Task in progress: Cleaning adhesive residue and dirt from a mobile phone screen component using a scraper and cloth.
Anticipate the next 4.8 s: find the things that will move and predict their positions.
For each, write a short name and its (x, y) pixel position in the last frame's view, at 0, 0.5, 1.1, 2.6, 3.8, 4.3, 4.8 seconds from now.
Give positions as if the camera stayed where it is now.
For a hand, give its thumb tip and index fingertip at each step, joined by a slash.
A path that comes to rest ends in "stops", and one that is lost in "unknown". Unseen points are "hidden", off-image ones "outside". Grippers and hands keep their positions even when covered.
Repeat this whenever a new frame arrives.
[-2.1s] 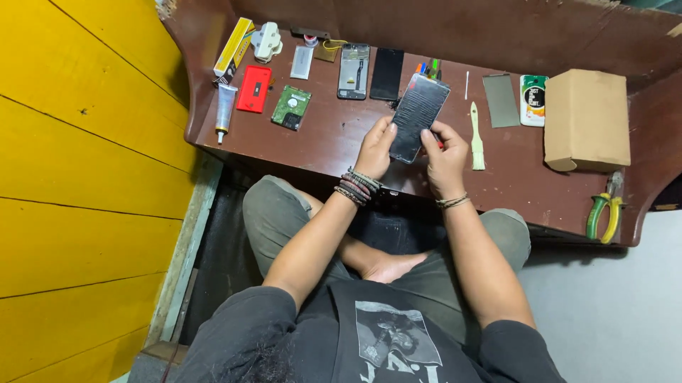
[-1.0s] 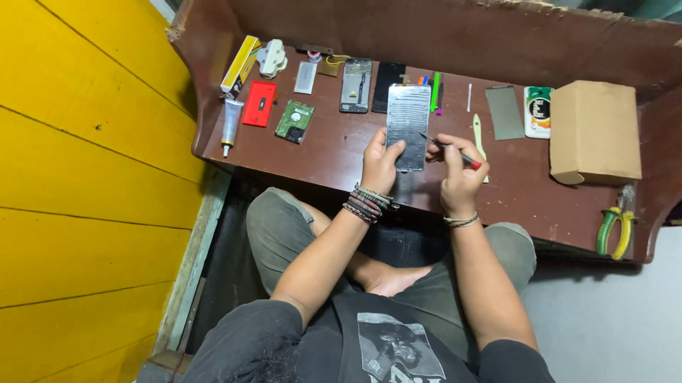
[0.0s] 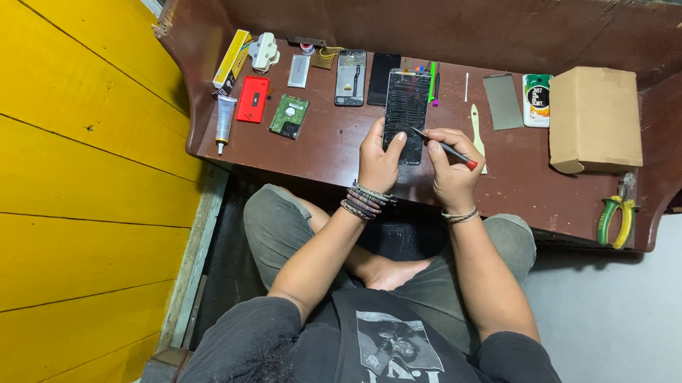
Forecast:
black phone screen panel: (405, 117) (406, 116) (406, 117) (409, 116) (410, 114) (409, 113) (420, 119)
right hand: (429, 139)/(429, 137) (434, 139)/(434, 137) (432, 140)/(432, 138) (428, 141)/(429, 139) (430, 142)/(431, 139) (425, 144)/(427, 141) (445, 135)/(442, 132)

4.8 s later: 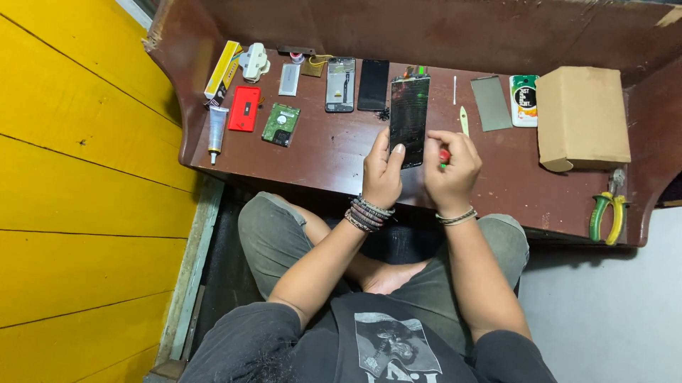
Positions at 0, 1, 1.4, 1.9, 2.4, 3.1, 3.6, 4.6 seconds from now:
black phone screen panel: (408, 121) (412, 124) (400, 127) (414, 124) (422, 129) (409, 127) stops
red-capped screwdriver scraper: (443, 154) (421, 145) (426, 143) (440, 140) (434, 143) (434, 139) (432, 142) (439, 142)
left hand: (399, 142)/(403, 120) (404, 159)/(406, 133) (393, 149)/(396, 123) (400, 152)/(406, 127) (402, 159)/(413, 131) (394, 154)/(400, 128) stops
right hand: (433, 137)/(430, 133) (421, 145)/(423, 144) (420, 143)/(419, 140) (419, 139)/(423, 136) (418, 143)/(419, 142) (423, 141)/(423, 142) (416, 140)/(419, 138) (427, 141)/(428, 145)

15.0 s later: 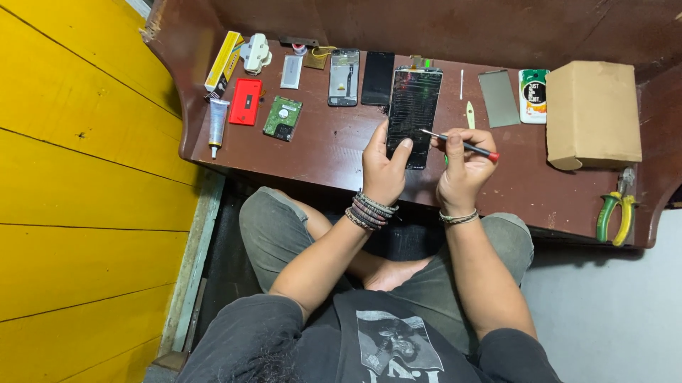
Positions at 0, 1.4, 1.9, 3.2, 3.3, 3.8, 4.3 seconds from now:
red-capped screwdriver scraper: (461, 144) (454, 146) (452, 146) (452, 145) (453, 146) (466, 163) (430, 159)
left hand: (408, 138)/(403, 112) (402, 138)/(397, 114) (402, 139)/(397, 114) (400, 140)/(395, 116) (400, 140)/(395, 116) (393, 145)/(393, 119) (400, 158)/(405, 131)
right hand: (455, 132)/(457, 138) (443, 132)/(447, 139) (443, 132)/(447, 139) (445, 134)/(447, 139) (445, 134)/(447, 139) (460, 141)/(441, 143) (413, 141)/(415, 140)

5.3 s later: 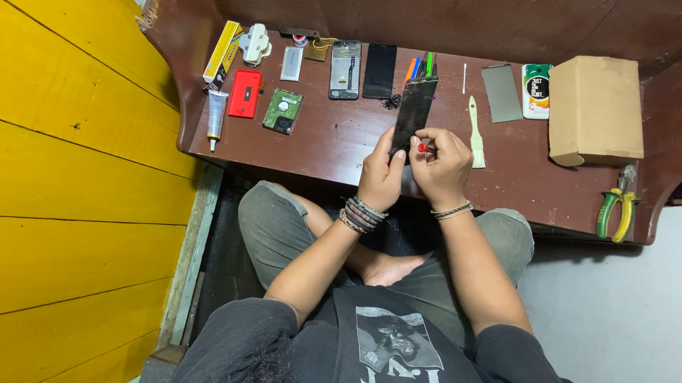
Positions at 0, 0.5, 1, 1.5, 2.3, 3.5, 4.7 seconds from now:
black phone screen panel: (412, 120) (443, 125) (425, 119) (412, 114) (421, 116) (427, 115) (391, 117)
red-capped screwdriver scraper: (425, 148) (439, 146) (437, 143) (448, 136) (441, 153) (464, 137) (449, 145)
left hand: (398, 151)/(401, 123) (410, 159)/(432, 131) (406, 153)/(412, 121) (400, 135)/(400, 108) (417, 131)/(415, 131) (382, 129)/(388, 132) (397, 139)/(396, 137)
right hand: (417, 137)/(418, 135) (430, 136)/(435, 145) (430, 143)/(431, 145) (432, 130)/(433, 120) (433, 137)/(430, 139) (442, 131)/(438, 134) (432, 134)/(434, 134)

